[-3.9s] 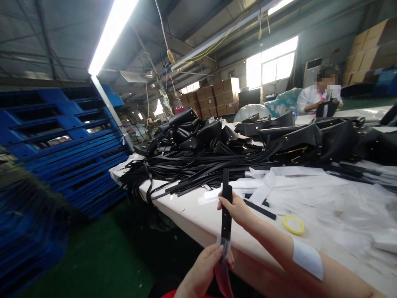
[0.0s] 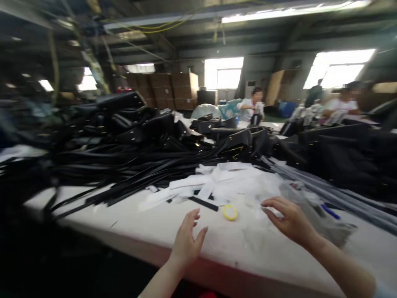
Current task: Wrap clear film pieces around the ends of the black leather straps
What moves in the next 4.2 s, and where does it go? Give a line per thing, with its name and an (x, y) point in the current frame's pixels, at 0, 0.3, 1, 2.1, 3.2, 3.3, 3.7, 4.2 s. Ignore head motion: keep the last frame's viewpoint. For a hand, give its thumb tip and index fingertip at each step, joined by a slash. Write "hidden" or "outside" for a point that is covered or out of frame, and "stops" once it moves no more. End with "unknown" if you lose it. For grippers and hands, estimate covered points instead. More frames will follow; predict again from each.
clear film sleeve: hidden hidden (182, 186) hidden (177, 249) (178, 255) (183, 241) (186, 227)
left hand: (203, 227)/(200, 212) (160, 235)/(163, 232) (206, 192)/(203, 195) unknown
right hand: (265, 209)/(261, 207) (183, 259)/(181, 262) (183, 287)/(183, 284) (180, 276)/(172, 262) (176, 254)/(180, 262) (176, 257)/(180, 265) (184, 295)/(186, 290) unknown

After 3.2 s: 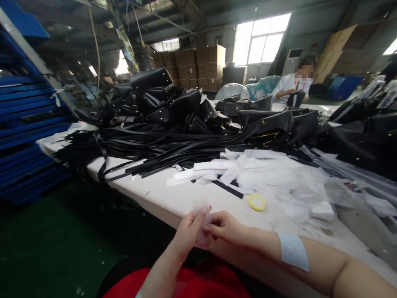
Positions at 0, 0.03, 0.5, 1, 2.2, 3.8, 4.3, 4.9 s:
clear film sleeve: (203, 225) (204, 230) (207, 218) (209, 207) (147, 261) (154, 239) (151, 266) (154, 271)
left hand: (206, 212)/(210, 211) (207, 210)/(211, 212) (221, 173)/(217, 177) (221, 177)/(221, 180) (146, 265)/(147, 265) unknown
right hand: (202, 229)/(205, 237) (202, 232)/(205, 239) (207, 263)/(208, 260) unknown

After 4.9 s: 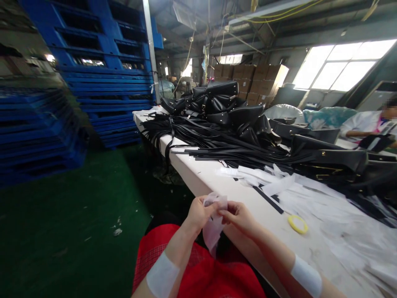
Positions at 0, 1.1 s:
clear film sleeve: (213, 219) (177, 209)
left hand: (222, 202)/(216, 207) (184, 205)/(186, 209)
right hand: (219, 209)/(219, 212) (217, 157)/(219, 156)

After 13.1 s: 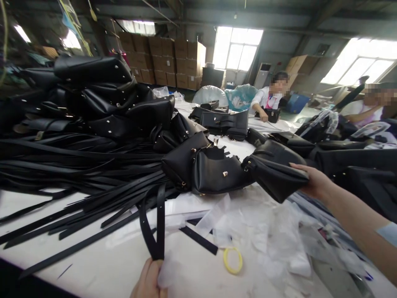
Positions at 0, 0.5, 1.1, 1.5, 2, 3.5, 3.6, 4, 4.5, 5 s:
pair of black leather straps: hidden hidden (126, 292) outside outside (157, 285) (154, 290) outside outside outside
black leather handbag: (276, 174) (267, 141) stops
right hand: (290, 166)/(291, 167) (276, 136)/(267, 143) outside outside outside (146, 271)/outside unknown

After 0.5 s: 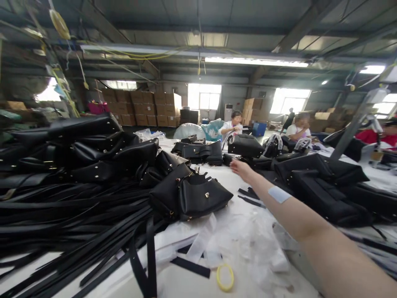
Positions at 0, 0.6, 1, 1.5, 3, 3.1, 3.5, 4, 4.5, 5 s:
right hand: (232, 158)/(229, 164) outside outside outside (143, 289)/outside unknown

